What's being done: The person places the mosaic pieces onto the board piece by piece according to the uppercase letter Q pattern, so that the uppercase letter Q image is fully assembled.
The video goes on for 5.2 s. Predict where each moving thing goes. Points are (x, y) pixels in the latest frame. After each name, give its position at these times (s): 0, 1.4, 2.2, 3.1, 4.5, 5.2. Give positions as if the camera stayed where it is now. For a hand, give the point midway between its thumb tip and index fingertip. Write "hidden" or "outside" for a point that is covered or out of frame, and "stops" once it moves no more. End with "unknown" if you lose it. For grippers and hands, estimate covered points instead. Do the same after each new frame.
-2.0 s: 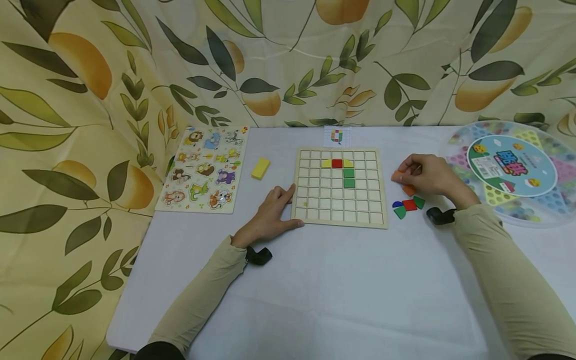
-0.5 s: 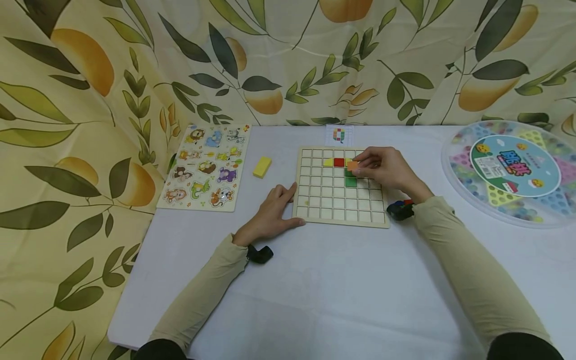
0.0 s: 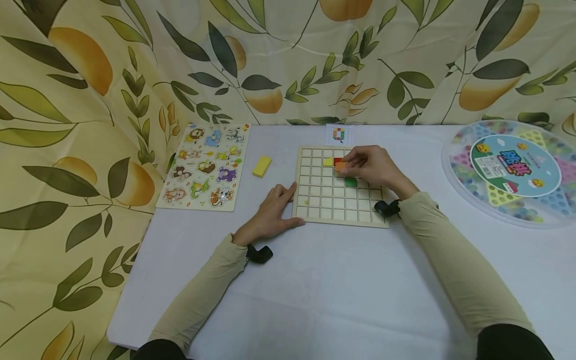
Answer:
orange square tile: (340, 166) (327, 170) stops
orange square tile: (411, 189) (411, 189) hidden (413, 190) (380, 175) (348, 172)
right hand: (352, 168) (339, 172) (368, 169) (426, 189) (390, 172) (359, 172)

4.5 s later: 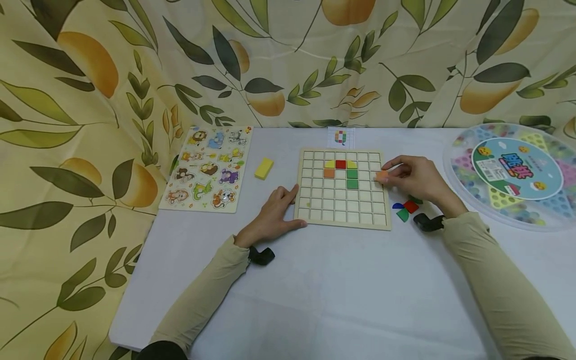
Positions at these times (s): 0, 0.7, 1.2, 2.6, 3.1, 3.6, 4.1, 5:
orange square tile: (382, 177) (349, 174) (334, 180) (329, 182) stops
right hand: (391, 175) (360, 174) (345, 181) (341, 183) (376, 180) (406, 191) (416, 214) (406, 215)

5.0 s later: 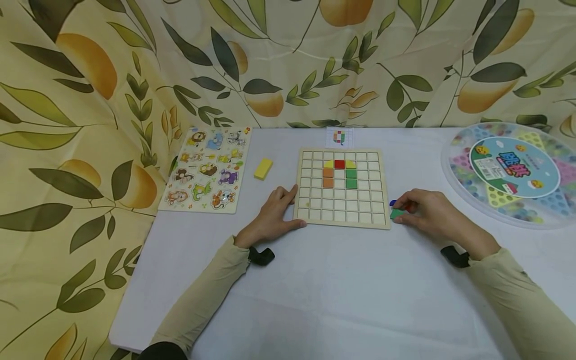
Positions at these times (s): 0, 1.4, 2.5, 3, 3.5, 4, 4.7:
green quarter-circle tile: (397, 214) (369, 186) (332, 191) stops
right hand: (404, 214) (379, 188) (342, 193) (338, 196) (337, 195) (338, 193) (355, 191)

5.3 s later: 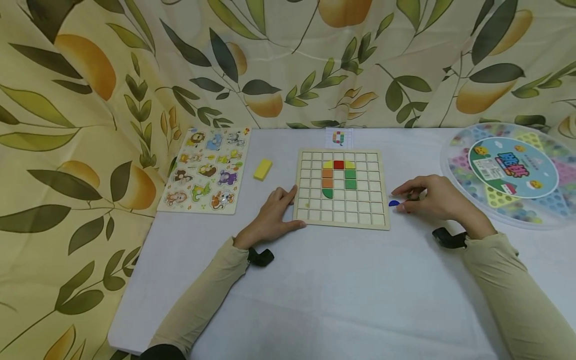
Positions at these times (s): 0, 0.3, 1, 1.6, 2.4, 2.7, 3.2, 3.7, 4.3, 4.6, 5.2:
red square tile: hidden (408, 205) (410, 201) (402, 193) (374, 187) (362, 187) (348, 189) (341, 193) stops
right hand: (404, 201) (413, 207) (417, 203) (411, 187) (386, 188) (374, 188) (361, 190) (354, 195) (351, 196) (351, 196) (361, 193)

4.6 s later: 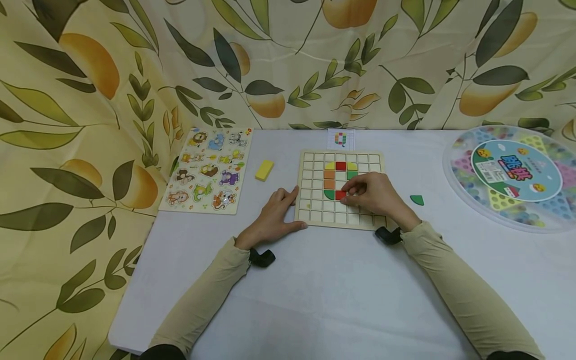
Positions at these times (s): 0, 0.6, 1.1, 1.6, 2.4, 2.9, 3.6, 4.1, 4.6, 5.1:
green quarter-circle tile: (417, 200) (417, 200) (417, 200) (417, 200) (415, 199) (415, 200) (394, 192) (371, 192) (359, 195) (354, 195)
right hand: (353, 197) (363, 194) (401, 194) (428, 200) (423, 199) (421, 200) (401, 192) (380, 193) (368, 196) (365, 196)

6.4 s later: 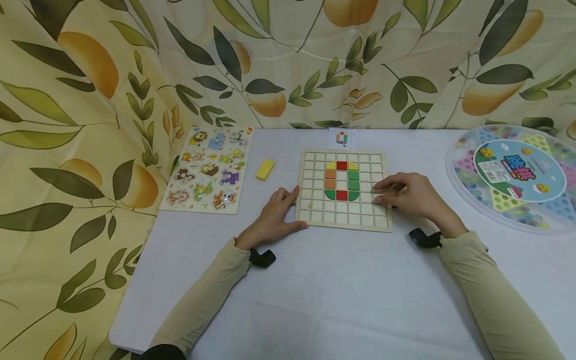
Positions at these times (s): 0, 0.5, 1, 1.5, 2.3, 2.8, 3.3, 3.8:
blue semicircle tile: (398, 205) (398, 205) (398, 204) (399, 199) (380, 197) (366, 201) (353, 207) (354, 207)
right hand: (385, 195) (411, 203) (406, 206) (410, 198) (390, 199) (378, 204) (364, 210) (366, 212)

